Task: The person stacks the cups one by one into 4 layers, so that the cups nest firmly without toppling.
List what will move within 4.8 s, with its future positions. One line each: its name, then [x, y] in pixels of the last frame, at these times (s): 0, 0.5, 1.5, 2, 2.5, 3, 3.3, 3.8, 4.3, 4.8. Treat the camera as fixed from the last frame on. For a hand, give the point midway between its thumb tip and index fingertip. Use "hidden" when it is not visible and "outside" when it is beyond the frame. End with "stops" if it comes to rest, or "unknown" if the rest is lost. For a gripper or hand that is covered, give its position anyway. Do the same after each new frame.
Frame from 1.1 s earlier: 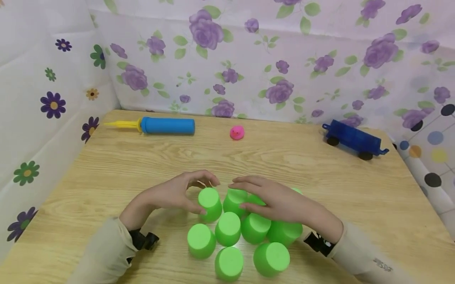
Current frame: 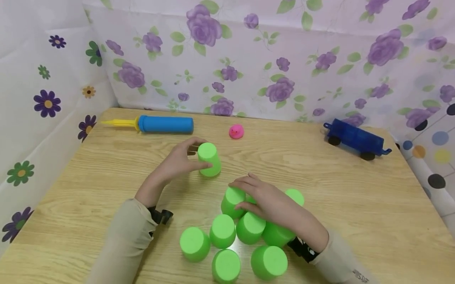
green plastic cup: [232, 202] [232, 202] [232, 201] [248, 180] [245, 153] [236, 156] [233, 157] [227, 159] [237, 169] [237, 169]
left hand: [209, 155] [209, 152] [197, 143] [212, 185] [234, 233] [233, 231] [232, 227] [230, 226] [229, 225] [227, 221]
right hand: [229, 195] [230, 195] [230, 194] [249, 176] [244, 147] [233, 151] [229, 151] [226, 150] [234, 147] [264, 162]

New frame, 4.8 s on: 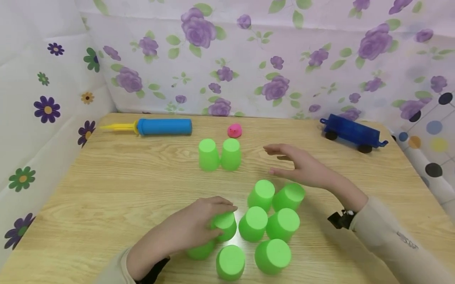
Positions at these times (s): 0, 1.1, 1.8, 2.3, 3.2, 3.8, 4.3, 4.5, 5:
green plastic cup: [225, 226] [239, 177] [263, 140] [264, 151] [255, 156] stops
green plastic cup: [261, 195] [262, 196] [264, 197] [263, 196] [262, 196] [262, 196] [262, 196] [262, 196] [263, 185]
left hand: [228, 217] [238, 173] [264, 137] [268, 147] [257, 151] [254, 150] [255, 150] [256, 149] [241, 141]
right hand: [262, 158] [258, 192] stops

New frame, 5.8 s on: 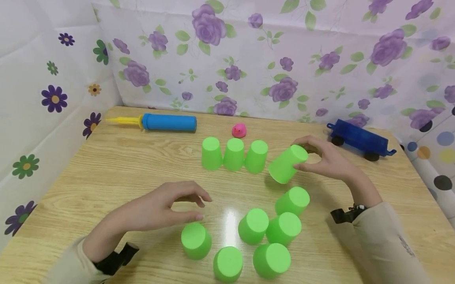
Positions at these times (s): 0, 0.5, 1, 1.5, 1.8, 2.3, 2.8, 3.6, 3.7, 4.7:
green plastic cup: [288, 164] [285, 158] [281, 159] [278, 158] stops
green plastic cup: [196, 241] [196, 241] [196, 241] [196, 241] [196, 240] [197, 238] [189, 186] [214, 121] [217, 120] [225, 130]
left hand: [205, 207] [194, 216] [189, 234] [192, 235] [195, 236] [198, 233] [190, 182] [213, 116] [215, 113] [224, 125]
right hand: [289, 156] [284, 152] [278, 154] [275, 153] [274, 153] [292, 156] [300, 180] [294, 194] [294, 195] [290, 198]

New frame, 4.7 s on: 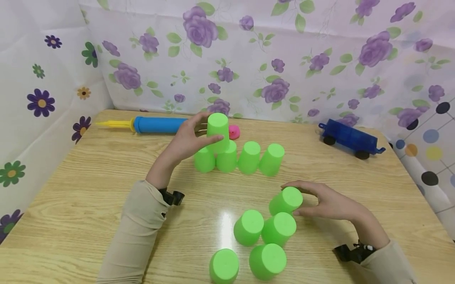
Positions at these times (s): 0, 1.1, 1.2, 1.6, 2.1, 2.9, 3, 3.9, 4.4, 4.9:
green plastic cup: [286, 201] [285, 201] [286, 200] [297, 185] [281, 151] [248, 127] [247, 128] [240, 137] stops
left hand: [217, 126] [209, 119] [209, 118] [238, 165] [263, 233] [253, 231] [252, 232] [250, 229] stops
right hand: [284, 198] [283, 198] [286, 196] [297, 181] [280, 147] [247, 123] [246, 124] [237, 132] [239, 129] [241, 131]

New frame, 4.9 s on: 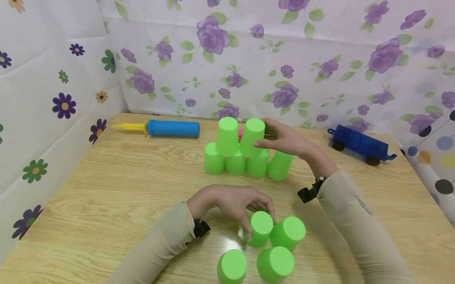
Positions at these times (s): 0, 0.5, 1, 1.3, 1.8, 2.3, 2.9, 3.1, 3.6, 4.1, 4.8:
green plastic cup: [259, 229] [259, 228] [258, 201] [262, 166] [290, 136] [293, 135] [288, 137] [288, 136] [280, 138] [279, 138] [277, 140]
green plastic cup: [288, 233] [288, 233] [288, 233] [288, 233] [288, 233] [286, 231] [285, 229] [285, 229] [285, 230] [285, 230] [297, 206]
left hand: [259, 227] [259, 228] [261, 199] [259, 162] [292, 132] [298, 133] [292, 134] [291, 134] [283, 136] [281, 136] [248, 164]
right hand: [250, 134] [261, 136] [290, 159] [294, 184] [291, 220] [287, 225] [285, 222] [286, 223] [285, 223] [285, 224] [293, 201]

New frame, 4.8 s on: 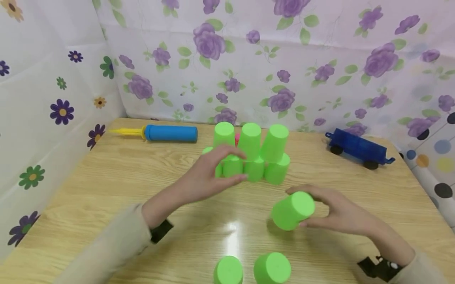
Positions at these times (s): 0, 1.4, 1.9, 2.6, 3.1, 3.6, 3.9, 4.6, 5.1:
green plastic cup: [293, 211] [273, 108] [267, 111] stops
green plastic cup: [228, 271] [228, 271] [228, 271] [227, 270] [228, 269] [226, 269] [229, 266] [215, 198] [222, 130]
left hand: [244, 169] [228, 275] [228, 271] [226, 270] [226, 269] [225, 268] [230, 262] [214, 188] [214, 118]
right hand: [290, 206] [270, 105] [263, 104] [261, 106] [261, 107] [276, 100] [300, 109] [277, 205] [270, 253]

